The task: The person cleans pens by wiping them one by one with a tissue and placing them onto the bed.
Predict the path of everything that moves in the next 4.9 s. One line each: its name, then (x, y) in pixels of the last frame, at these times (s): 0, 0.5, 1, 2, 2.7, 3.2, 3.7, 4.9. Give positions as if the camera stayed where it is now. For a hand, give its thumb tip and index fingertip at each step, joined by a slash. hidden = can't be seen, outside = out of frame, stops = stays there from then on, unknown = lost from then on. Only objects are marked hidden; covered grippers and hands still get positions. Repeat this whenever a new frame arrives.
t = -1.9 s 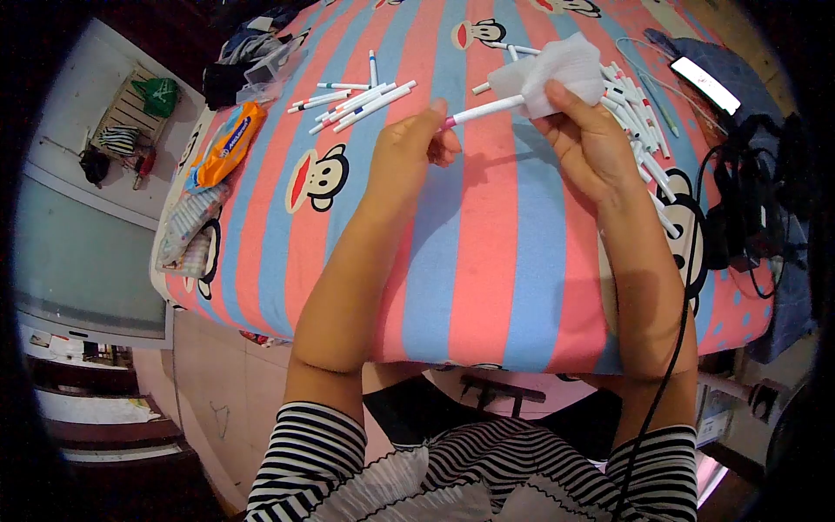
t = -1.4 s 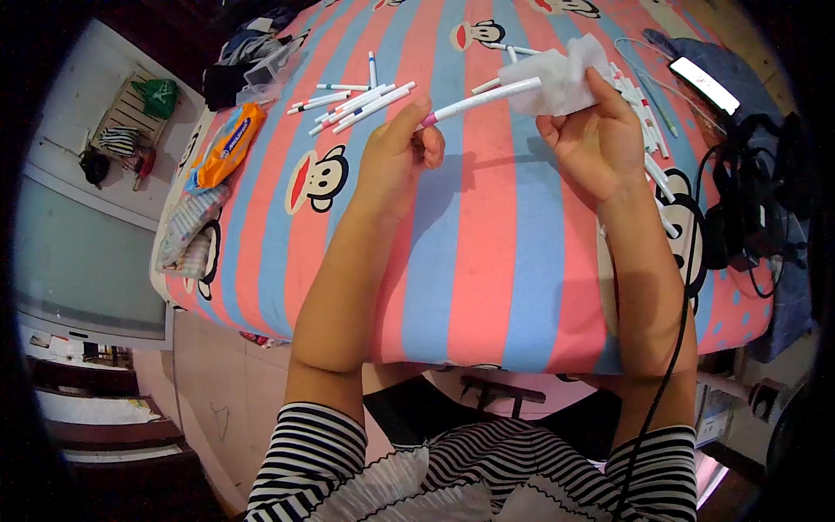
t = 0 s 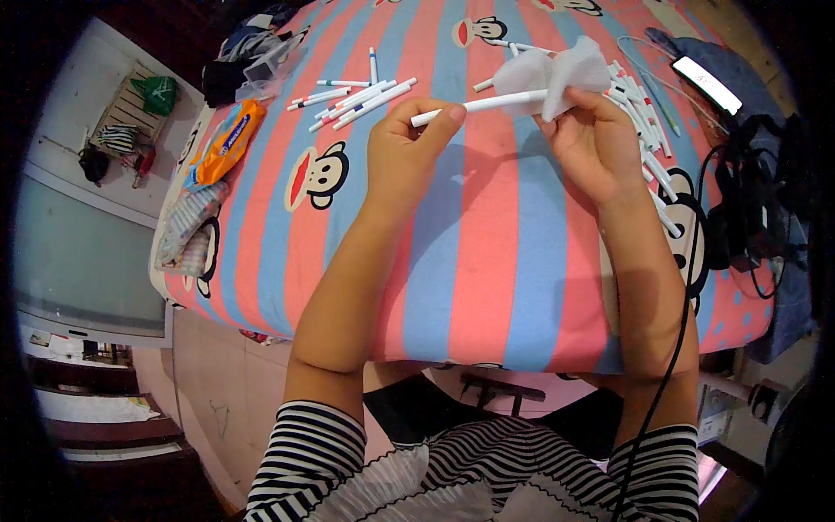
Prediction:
white tissue: (556, 78) (492, 136) (528, 108) (490, 129) (542, 79) (552, 70) (505, 99) (530, 82)
white pen with magenta band: (483, 104) (447, 105) (471, 114) (490, 116) (511, 141) (496, 116) (490, 134) (493, 121)
left hand: (458, 109)/(457, 119) (447, 100)/(457, 104) (468, 115)/(483, 120) (470, 135)/(468, 119) (498, 155)/(497, 141) (475, 121)/(489, 130) (481, 128)/(487, 138) (480, 129)/(481, 138)
right hand: (574, 87)/(557, 64) (503, 135)/(483, 132) (537, 116)/(523, 81) (505, 131)/(492, 120) (561, 81)/(545, 83) (582, 73)/(550, 65) (526, 99)/(504, 100) (546, 86)/(530, 88)

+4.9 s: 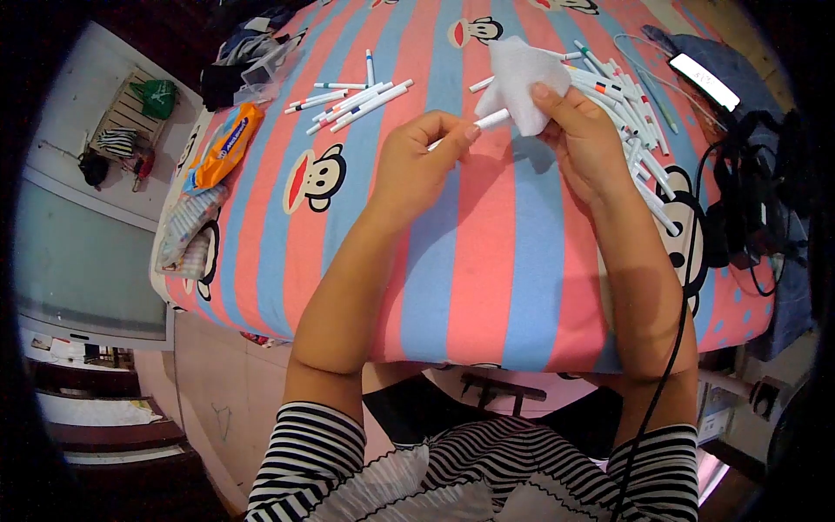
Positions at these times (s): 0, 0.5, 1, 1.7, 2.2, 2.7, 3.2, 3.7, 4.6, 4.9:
white tissue: (524, 82) (528, 82) (544, 75) (542, 76) (533, 88) (575, 81) (539, 93) (576, 82) (534, 91) (529, 89)
white pen with pale peach band: hidden hidden hidden hidden hidden hidden hidden hidden (443, 89) (479, 105)
white pen with dark blue band: (370, 104) (370, 104) (370, 104) (370, 104) (370, 104) (370, 104) (370, 104) (370, 101) (393, 106) (393, 106)
left hand: (475, 130)/(476, 139) (481, 139)/(477, 137) (471, 125)/(475, 128) (465, 121)/(482, 149) (474, 129)/(471, 127) (467, 118)/(479, 140) (459, 116)/(475, 149) (366, 109)/(359, 98) (435, 103)/(451, 106) (468, 123)/(482, 114)
right hand: (540, 85)/(525, 88) (537, 84)/(522, 90) (578, 74)/(545, 66) (577, 83)/(540, 67) (559, 93)/(528, 78) (602, 83)/(569, 60) (565, 90)/(529, 75) (596, 82)/(580, 76) (567, 85)/(541, 76) (562, 85)/(531, 71)

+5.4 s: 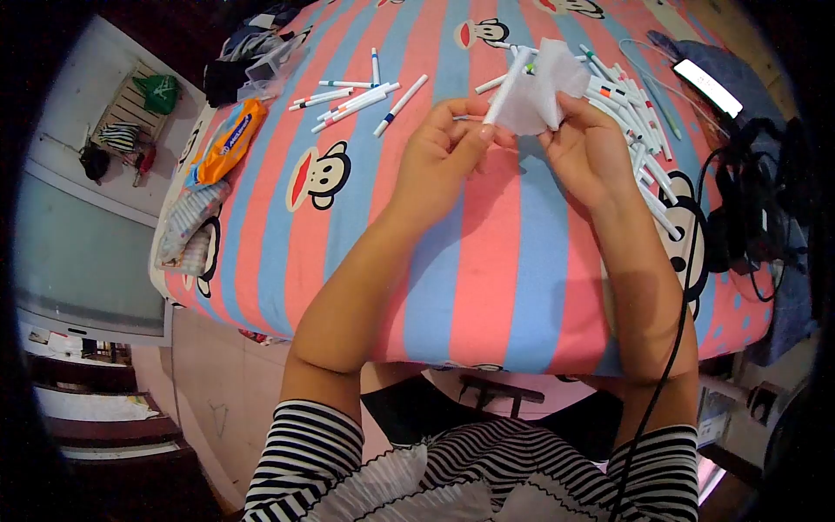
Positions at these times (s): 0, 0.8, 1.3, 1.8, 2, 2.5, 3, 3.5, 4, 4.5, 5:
white tissue: (538, 90) (516, 102) (507, 101) (552, 78) (557, 76) (509, 99) (565, 69) (504, 103) (558, 72) (546, 78) (572, 69)
white pen with pale peach band: (500, 102) (497, 128) (516, 117) (528, 126) (527, 126) (531, 101) (529, 121) (533, 108) (510, 112) (504, 116) (509, 103)
left hand: (491, 127)/(488, 113) (485, 133)/(499, 147) (501, 153)/(505, 163) (505, 151)/(516, 162) (499, 147)/(510, 160) (496, 157)/(505, 158) (489, 137)/(496, 167) (484, 129)/(499, 163) (464, 113)/(453, 155) (466, 113)/(464, 158) (456, 109)/(454, 146)
right hand: (564, 90)/(546, 77) (513, 115)/(510, 116) (514, 113)/(502, 113) (566, 80)/(558, 95) (576, 74)/(566, 87) (511, 118)/(499, 119) (578, 72)/(568, 83) (504, 130)/(494, 125) (566, 78)/(553, 88) (551, 87)/(543, 98) (574, 74)/(561, 84)

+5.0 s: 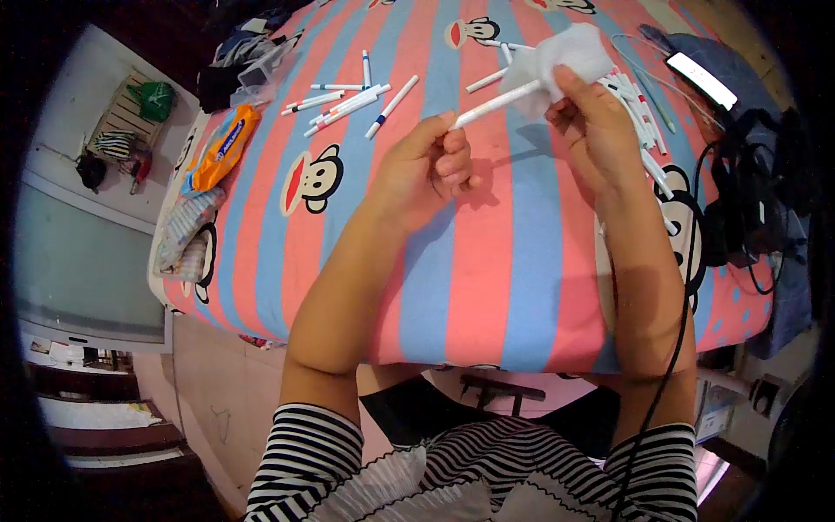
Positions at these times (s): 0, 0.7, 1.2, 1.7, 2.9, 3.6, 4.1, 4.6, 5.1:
white tissue: (561, 65) (514, 87) (521, 89) (507, 119) (552, 80) (571, 99) (567, 94) (553, 91) (530, 98)
white pen with pale peach band: (498, 102) (493, 160) (424, 103) (458, 107) (494, 111) (496, 111) (496, 112) (501, 118) (476, 114)
left hand: (445, 109)/(443, 147) (498, 156)/(495, 156) (401, 96)/(406, 87) (438, 106)/(446, 95) (471, 134)/(474, 125) (476, 142)/(465, 126) (479, 146)/(468, 129) (484, 147)/(470, 129) (454, 131)/(444, 122)
right hand: (563, 70)/(551, 80) (515, 98)/(508, 119) (543, 78)/(518, 96) (508, 112)/(498, 110) (585, 69)/(548, 58) (607, 81)/(565, 50) (608, 83)/(562, 61) (593, 79)/(549, 63) (563, 79)/(526, 72)

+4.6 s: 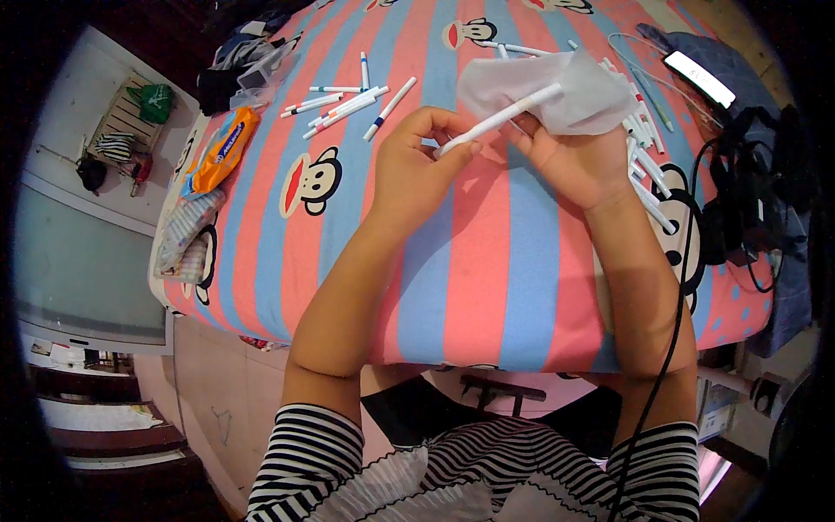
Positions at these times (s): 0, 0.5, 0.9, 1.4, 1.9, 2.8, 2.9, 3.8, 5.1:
white tissue: (548, 91) (526, 99) (524, 114) (554, 94) (594, 83) (504, 96) (482, 120) (534, 84) (537, 87)
white pen with pale peach band: (497, 119) (472, 115) (480, 118) (497, 102) (550, 121) hidden hidden hidden hidden
white pen with dark blue band: (390, 108) (390, 108) (390, 108) (390, 108) (390, 108) (486, 104) (497, 106) (514, 122) (503, 116)
left hand: (480, 148)/(467, 130) (450, 132)/(440, 124) (465, 139)/(455, 118) (440, 114)/(452, 138) (463, 116)/(453, 97) (481, 139)/(486, 137) (486, 148)/(490, 147) (498, 157)/(504, 160) (478, 149)/(474, 138)
right hand: (588, 79)/(544, 63) (559, 79)/(522, 73) (528, 85)/(512, 93) (595, 68)/(566, 67) (630, 75)/(606, 62) (534, 86)/(500, 83) (498, 118)/(479, 122) (555, 70)/(532, 77) (576, 66)/(541, 66)

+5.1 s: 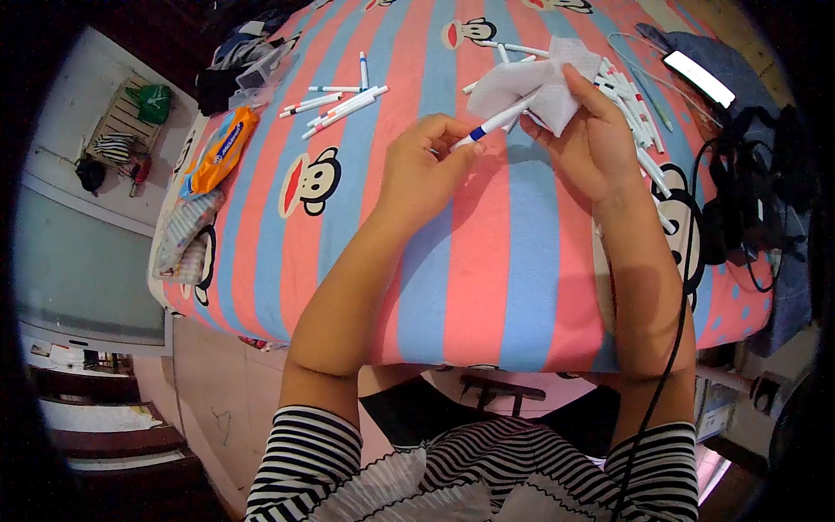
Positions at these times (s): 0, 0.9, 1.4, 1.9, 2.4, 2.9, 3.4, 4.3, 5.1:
white tissue: (538, 86) (497, 108) (485, 151) (530, 106) (532, 101) (546, 90) (557, 89) (532, 96) (552, 85)
white pen with dark blue band: (504, 116) (506, 98) (478, 134) (471, 101) (500, 111) (501, 115) (501, 105) (500, 116) (499, 103)
left hand: (478, 148)/(474, 137) (490, 141)/(503, 151) (431, 109)/(444, 111) (413, 105)/(422, 108) (456, 119)/(469, 150) (463, 123)/(476, 160) (457, 120)/(474, 158) (467, 135)/(454, 126) (460, 120)/(448, 121)
right hand: (576, 66)/(542, 65) (506, 106)/(483, 123) (485, 141)/(477, 157) (539, 85)/(518, 96) (534, 86)/(515, 95) (567, 66)/(539, 67) (599, 64)/(562, 54) (573, 72)/(537, 64) (593, 82)/(551, 47)

